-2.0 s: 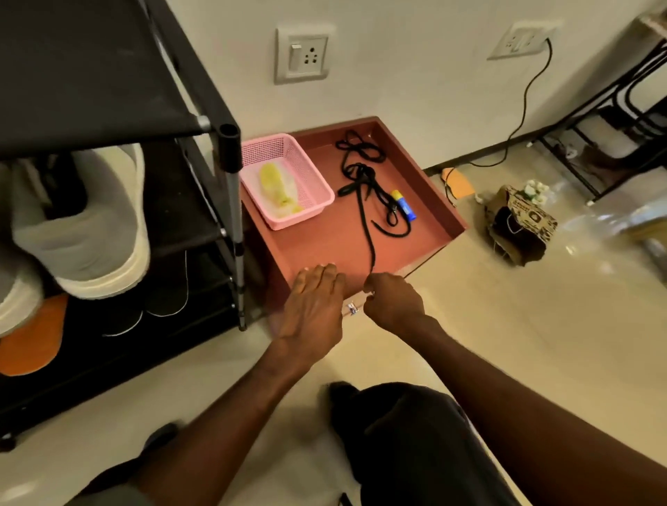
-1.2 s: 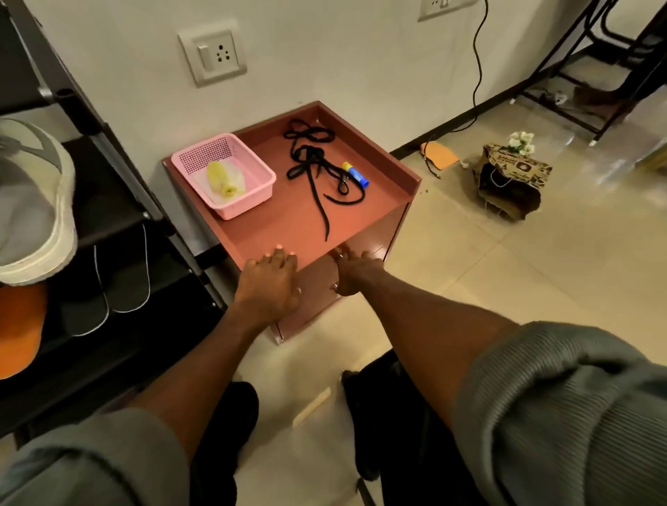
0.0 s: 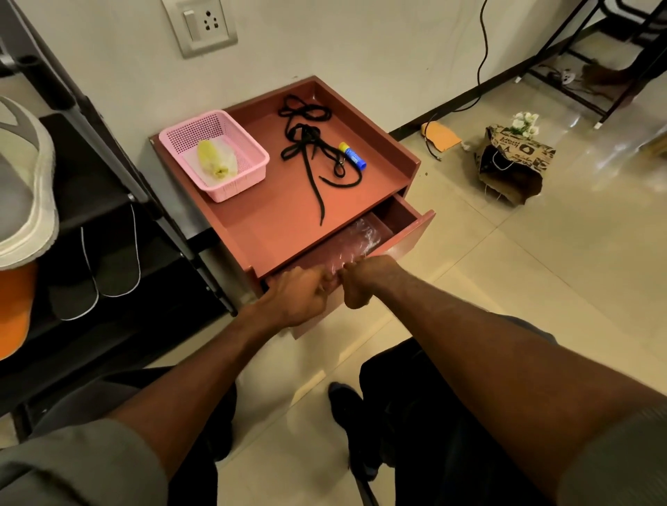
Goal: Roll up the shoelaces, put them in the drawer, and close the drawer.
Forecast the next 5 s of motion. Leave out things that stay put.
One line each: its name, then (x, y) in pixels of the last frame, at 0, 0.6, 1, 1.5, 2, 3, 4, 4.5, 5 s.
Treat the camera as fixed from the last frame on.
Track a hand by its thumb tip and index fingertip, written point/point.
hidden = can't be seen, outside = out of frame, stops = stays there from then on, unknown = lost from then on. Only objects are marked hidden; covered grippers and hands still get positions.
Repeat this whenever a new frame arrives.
reddish-brown drawer: (354, 250) (350, 284) stops
black shoelace: (308, 146) (308, 146) (308, 145) (299, 161) (277, 210) (309, 226) (323, 208) (293, 174) (301, 252)
left hand: (321, 289)/(327, 286) (287, 228)/(293, 207) (288, 237)/(290, 220) (285, 188)/(296, 195) (256, 179)/(268, 183) (160, 133)/(179, 128) (264, 168)/(288, 174) (222, 141)/(240, 150) (242, 177)/(260, 193)
right hand: (362, 294)/(352, 285) (330, 216)/(335, 211) (315, 198)/(325, 199) (296, 221)/(295, 222) (274, 203)/(270, 201) (278, 222)/(300, 236) (279, 115)/(271, 137) (305, 165)/(308, 181) (229, 191)/(245, 211)

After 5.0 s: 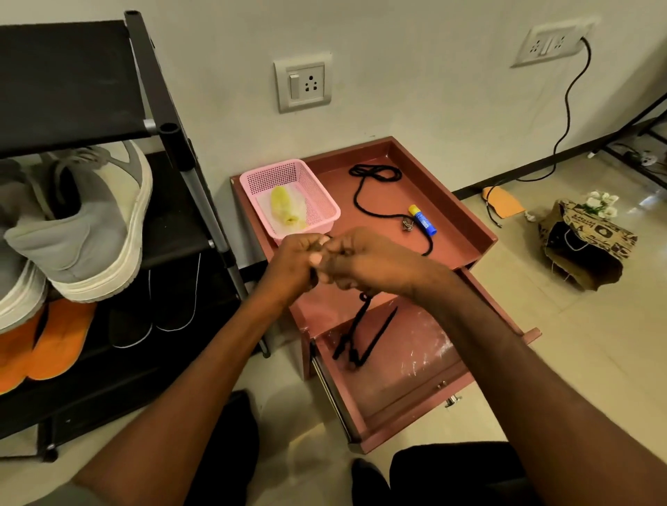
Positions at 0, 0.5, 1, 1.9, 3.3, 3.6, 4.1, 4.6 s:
black shoelace: (360, 318) (323, 264) (346, 238) (329, 252) (331, 260) (320, 250) (347, 275) (375, 378)
left hand: (320, 239)/(338, 260) (286, 207)/(309, 190) (329, 236)/(346, 269) (321, 217)/(326, 248) (329, 216)/(326, 258) (306, 216)/(297, 250) (338, 244)/(348, 260) (355, 352)/(359, 366)
right hand: (312, 259)/(324, 282) (328, 285)/(340, 305) (381, 182)/(375, 200) (362, 223)/(361, 241) (342, 218)/(346, 231) (334, 239)/(322, 249) (367, 260)/(362, 269) (386, 364)/(393, 366)

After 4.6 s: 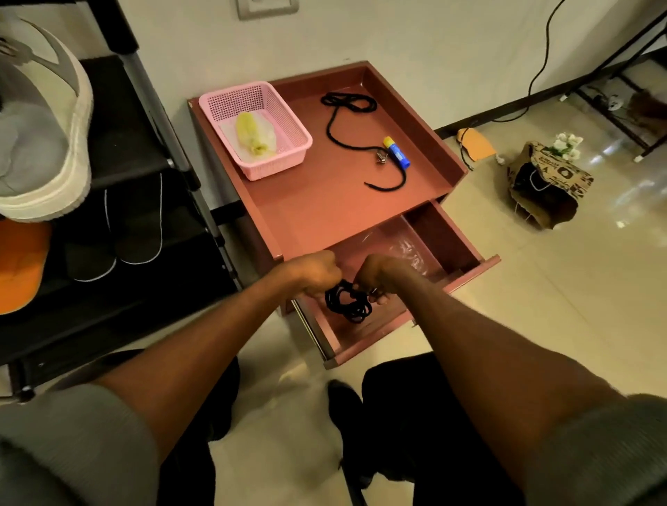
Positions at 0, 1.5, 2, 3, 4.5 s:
black shoelace: (346, 108) (344, 106) (357, 120) (331, 228) (352, 243)
left hand: (328, 278)/(333, 290) (313, 229)/(308, 218) (319, 119)/(324, 98) (299, 183)/(311, 212) (306, 144)/(321, 186)
right hand: (359, 290)/(366, 293) (392, 163)/(391, 152) (363, 173)/(356, 161) (307, 201)/(314, 215) (308, 172)/(314, 199)

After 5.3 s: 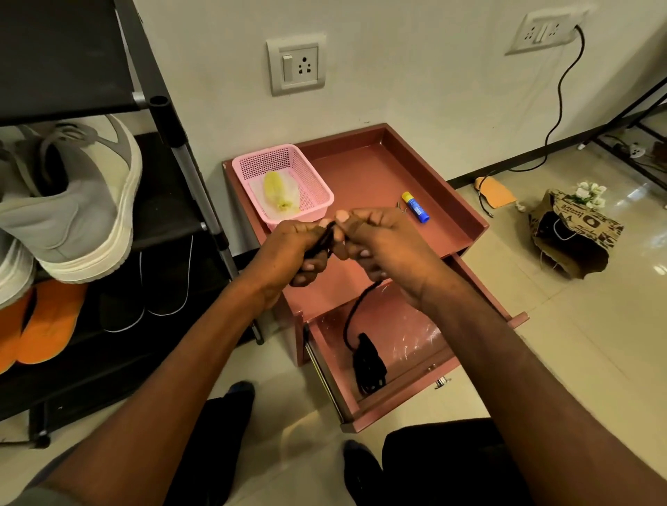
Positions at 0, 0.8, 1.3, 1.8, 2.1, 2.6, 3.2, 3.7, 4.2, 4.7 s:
black shoelace: (325, 242) (317, 247) (300, 226) (329, 270) (330, 272) (328, 282) (331, 278) (351, 281) (396, 322) (397, 343)
left hand: (324, 223)/(341, 252) (323, 218)/(333, 255) (285, 196)/(318, 197) (329, 225)/(322, 260) (329, 232)/(332, 253) (332, 239)/(332, 263) (334, 238)/(334, 258) (347, 244)/(355, 259) (369, 295)/(371, 300) (376, 317)/(372, 287)
right hand: (339, 214)/(337, 242) (335, 222)/(334, 250) (327, 288)/(328, 303) (333, 235)/(336, 237) (329, 242)/(329, 230) (335, 254)/(332, 251) (344, 240)/(340, 242) (355, 243)/(353, 243) (407, 301)/(409, 308) (411, 323)/(413, 325)

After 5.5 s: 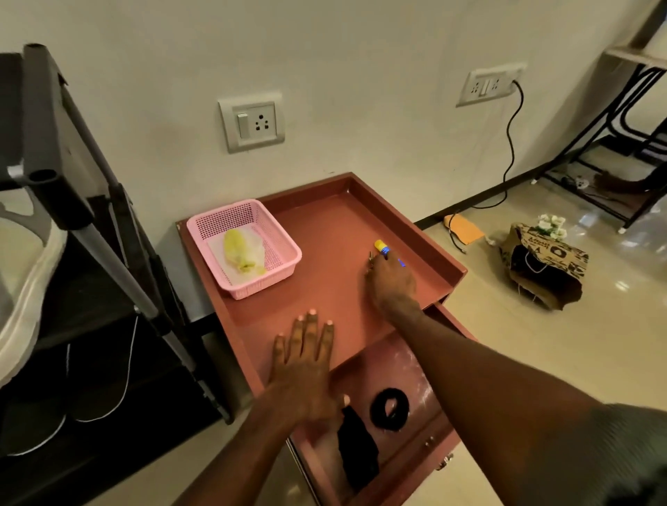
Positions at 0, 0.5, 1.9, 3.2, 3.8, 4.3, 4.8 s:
reddish-brown drawer: (409, 415) (409, 415) (409, 415) (409, 415) (403, 429) (363, 383) (347, 392)
blue and yellow glue stick: (388, 252) (388, 252) (389, 259) (436, 380) hidden hidden hidden
small metal keys: (370, 260) (417, 300) (411, 377) (411, 377) hidden hidden hidden
left hand: (349, 394)/(327, 316) (354, 389)/(329, 319) (360, 387)/(334, 313) (386, 400)/(354, 321) (427, 486)/(364, 366) (354, 389)/(320, 330) (331, 382)/(315, 341)
right hand: (377, 267)/(380, 259) (415, 300)/(416, 298) (401, 270)/(397, 262) (421, 357)/(412, 346) (426, 461)/(378, 353) (373, 384)/(370, 334) (358, 369)/(359, 330)

